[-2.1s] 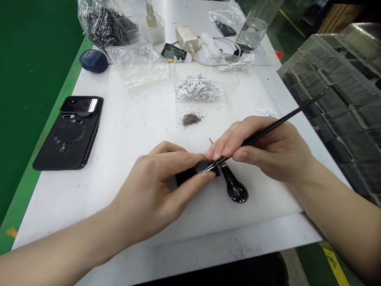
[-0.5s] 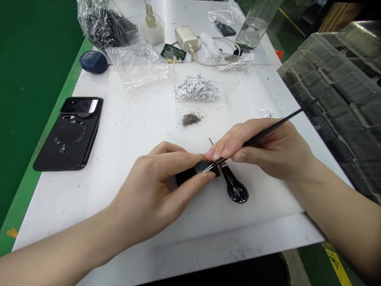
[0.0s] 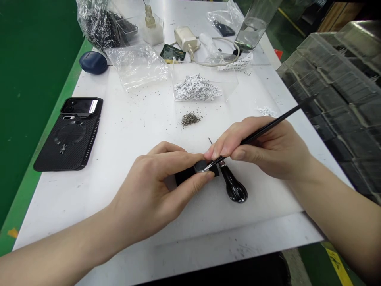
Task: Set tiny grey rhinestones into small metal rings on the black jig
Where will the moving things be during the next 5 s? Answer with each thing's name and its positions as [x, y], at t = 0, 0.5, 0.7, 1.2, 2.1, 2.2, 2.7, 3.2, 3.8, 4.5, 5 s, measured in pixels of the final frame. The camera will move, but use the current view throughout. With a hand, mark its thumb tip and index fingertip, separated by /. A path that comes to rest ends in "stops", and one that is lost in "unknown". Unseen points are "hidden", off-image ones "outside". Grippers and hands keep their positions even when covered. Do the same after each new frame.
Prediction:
black tweezers: [262, 131] [262, 130] [264, 128] [365, 6] [302, 45] [334, 20] [245, 108] [245, 112] [284, 121] [269, 134] [270, 127]
left hand: [210, 175]/[217, 168] [210, 174]/[219, 166] [211, 175]/[220, 167] [209, 170]/[206, 161] [204, 173]/[204, 160] [205, 170]/[208, 160] [208, 174]/[219, 168] [208, 174]/[218, 169] [209, 175]/[220, 163] [210, 175]/[218, 165] [209, 176]/[217, 166]
right hand: [225, 159]/[223, 156] [223, 160]/[221, 156] [230, 150]/[227, 147] [296, 32]/[298, 34] [274, 38]/[269, 43] [291, 22]/[284, 35] [204, 118]/[203, 119] [205, 121]/[201, 120] [238, 148]/[233, 148] [222, 160]/[220, 162] [225, 155]/[221, 158]

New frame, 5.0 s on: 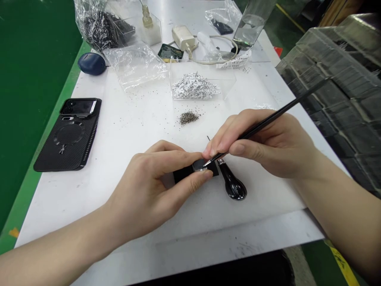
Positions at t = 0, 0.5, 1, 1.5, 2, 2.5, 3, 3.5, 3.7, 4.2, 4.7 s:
black tweezers: [267, 122] [269, 122] [265, 125] [264, 124] [261, 126] [261, 125] [261, 125] [282, 92] [244, 108] [241, 109] [276, 96]
right hand: [223, 151]/[218, 154] [221, 156]/[216, 157] [222, 158]/[218, 157] [221, 157]/[218, 156] [222, 156]/[217, 156] [223, 156]/[217, 155] [222, 158]/[217, 157] [222, 115]/[222, 119] [203, 119]/[203, 118] [201, 119]/[198, 116] [222, 117]/[220, 113]

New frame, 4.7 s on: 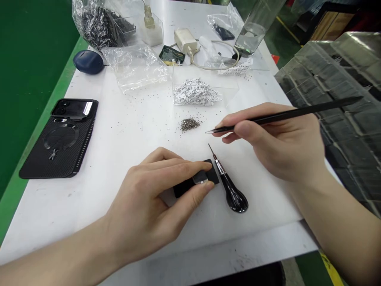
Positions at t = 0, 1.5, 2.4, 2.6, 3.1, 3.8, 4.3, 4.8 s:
black tweezers: [285, 115] [285, 155] [285, 149] [291, 150] [288, 150] [286, 154] [299, 161] [238, 167]
small dark square workpiece: [200, 177] [197, 172] [197, 172] [197, 172] [198, 173] [198, 173] [197, 170] [197, 167]
left hand: [205, 182]/[215, 171] [206, 182]/[217, 180] [206, 182]/[218, 180] [207, 182]/[219, 180] [206, 184]/[218, 181] [207, 183]/[220, 181] [206, 183]/[216, 179] [207, 182]/[212, 168]
right hand: [227, 130]/[226, 126] [222, 180]/[217, 181] [223, 179]/[221, 179] [224, 179]/[221, 182] [225, 180]/[221, 182] [223, 183]/[219, 184] [228, 192]/[226, 193] [243, 136]/[224, 150]

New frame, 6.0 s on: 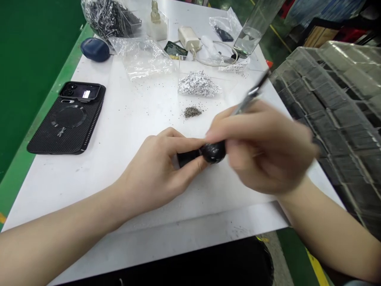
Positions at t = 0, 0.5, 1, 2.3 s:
awl with black bulb handle: [231, 123] [243, 119] [258, 115] [220, 159]
left hand: [208, 158]/[220, 162] [211, 157]/[218, 163] [208, 157]/[219, 160] [210, 53]/[198, 18]

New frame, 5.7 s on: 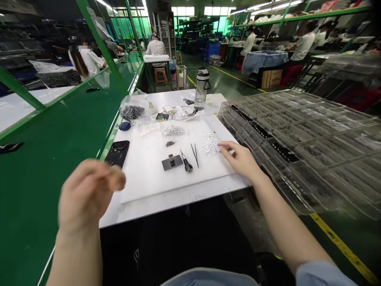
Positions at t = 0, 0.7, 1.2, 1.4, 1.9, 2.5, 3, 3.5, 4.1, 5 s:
black tweezers: [195, 155] [195, 155] [195, 155] [195, 155] [195, 155] [195, 155] [195, 155] hidden hidden [189, 128]
tiny white plastic piece: hidden hidden hidden hidden hidden [175, 150] [174, 152] [173, 157] [173, 162] [175, 163]
left hand: [93, 177]/[107, 175] [177, 162]/[178, 160] [176, 161]/[177, 160] [175, 161]/[178, 159] [175, 161]/[180, 157] [175, 161]/[179, 155] [175, 161]/[180, 154] [175, 160]/[180, 157] [175, 166]/[181, 161] [173, 162]/[179, 160]
right hand: [218, 150]/[218, 145] [210, 146]/[209, 146] [210, 141]/[210, 141] [208, 149]/[206, 149] [200, 141]/[201, 143] [176, 153]/[172, 147] [174, 152]/[173, 150] [174, 155]/[166, 158] [174, 161]/[176, 157] [173, 131]/[176, 137]

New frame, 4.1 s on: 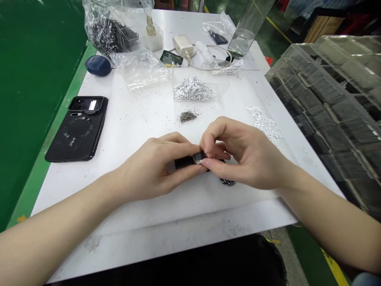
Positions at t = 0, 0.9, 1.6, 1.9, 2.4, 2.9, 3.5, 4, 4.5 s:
black tweezers: hidden [256, 82] [232, 108] [231, 111] [256, 105] [259, 123] [253, 125] [255, 120] [258, 122]
tiny white plastic piece: [201, 162] [202, 164] [203, 164] [203, 164] [197, 157] stops
left hand: [204, 171]/[214, 159] [200, 164]/[212, 158] [199, 165]/[217, 155] [197, 166]/[214, 160] [195, 158]/[209, 149] [195, 158]/[206, 156] [195, 158]/[207, 157] [196, 158]/[207, 157] [195, 157]/[204, 156]
right hand: [205, 163]/[216, 160] [209, 87]/[208, 103] [198, 118]/[197, 113] [199, 119]/[197, 113] [210, 118]/[213, 114] [209, 150]/[208, 145] [210, 150]/[209, 145] [211, 147]/[210, 142] [211, 153]/[212, 150]

